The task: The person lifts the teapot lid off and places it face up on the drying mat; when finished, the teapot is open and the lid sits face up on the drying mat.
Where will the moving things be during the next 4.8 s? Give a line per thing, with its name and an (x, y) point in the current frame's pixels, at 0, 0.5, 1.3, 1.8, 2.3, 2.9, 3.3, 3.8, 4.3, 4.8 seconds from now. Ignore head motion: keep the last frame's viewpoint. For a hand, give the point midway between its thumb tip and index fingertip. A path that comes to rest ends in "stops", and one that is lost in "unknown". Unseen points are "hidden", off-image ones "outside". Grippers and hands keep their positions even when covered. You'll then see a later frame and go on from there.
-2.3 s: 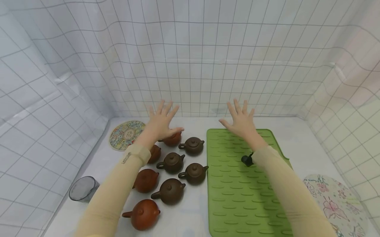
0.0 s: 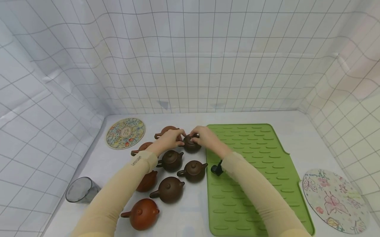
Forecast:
small dark brown teapot lid: (192, 140) (191, 138) (217, 131) (230, 135) (234, 140) stops
left hand: (179, 141) (179, 141) (179, 141) (179, 141) (180, 140) (179, 140) (178, 138) (177, 165) (178, 170) (179, 170)
right hand: (184, 138) (186, 137) (212, 128) (226, 132) (229, 135) (230, 135) (225, 132) (196, 153) (185, 166) (186, 166)

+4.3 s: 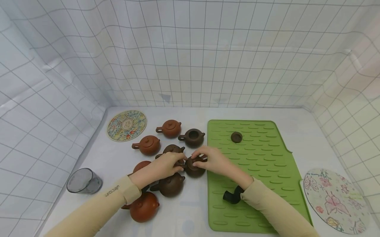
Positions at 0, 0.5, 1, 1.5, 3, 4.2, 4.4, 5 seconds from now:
dark brown teapot lid: (195, 163) (195, 162) (196, 159) (206, 154) (236, 152) stops
left hand: (179, 165) (179, 165) (179, 166) (179, 165) (179, 165) (157, 175) (153, 179) (154, 182)
right hand: (186, 161) (186, 161) (191, 157) (201, 150) (231, 145) (200, 155) (184, 164) (160, 181)

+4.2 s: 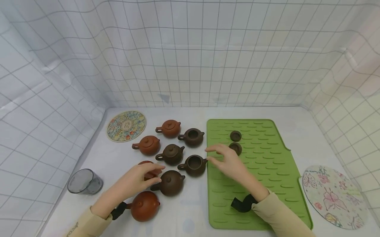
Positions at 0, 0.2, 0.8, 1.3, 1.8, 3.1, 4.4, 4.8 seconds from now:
large dark brown teapot lid: (171, 179) (171, 179) (171, 179) (171, 180) (178, 175) (239, 165) (237, 169) (237, 169)
left hand: (157, 174) (153, 179) (154, 182) (154, 182) (154, 182) (155, 182) (151, 169) (153, 151)
right hand: (200, 154) (184, 163) (160, 180) (161, 180) (170, 176) (234, 158) (229, 153) (192, 143)

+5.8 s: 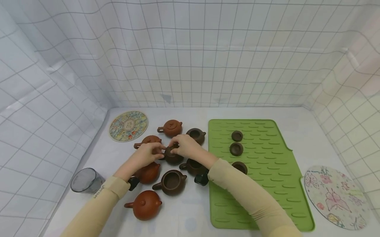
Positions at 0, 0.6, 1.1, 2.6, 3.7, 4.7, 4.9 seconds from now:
dark brown teapot lid: (173, 151) (174, 149) (192, 139) (257, 136) stops
left hand: (159, 152) (158, 153) (158, 153) (159, 153) (159, 152) (139, 139) (139, 140)
right hand: (164, 150) (166, 148) (191, 137) (252, 130) (255, 127) (163, 136) (151, 137)

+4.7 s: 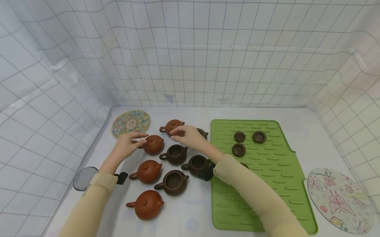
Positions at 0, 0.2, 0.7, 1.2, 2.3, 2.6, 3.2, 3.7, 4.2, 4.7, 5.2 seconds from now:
red clay teapot lid: (153, 141) (153, 141) (153, 141) (151, 141) (151, 137) (155, 133) (195, 127) (254, 142) (262, 152) stops
right hand: (166, 135) (153, 136) (144, 139) (143, 140) (143, 135) (151, 130) (190, 124) (248, 137) (257, 147) (257, 146) (259, 144)

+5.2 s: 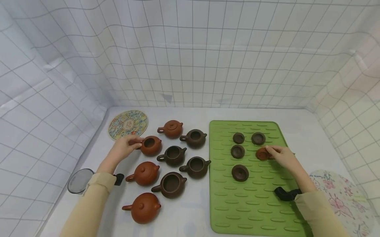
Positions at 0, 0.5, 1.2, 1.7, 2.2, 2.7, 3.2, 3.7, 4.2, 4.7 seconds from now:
red clay teapot lid: (172, 125) (172, 125) (172, 125) (172, 126) (171, 125) (178, 119) (213, 132) (243, 152) (263, 160) (268, 171)
left hand: (137, 142) (142, 132) (158, 128) stops
right hand: (259, 146) (243, 129) (171, 120) (164, 124) (165, 125) (174, 118) (208, 130) (240, 146) (257, 155) (263, 166)

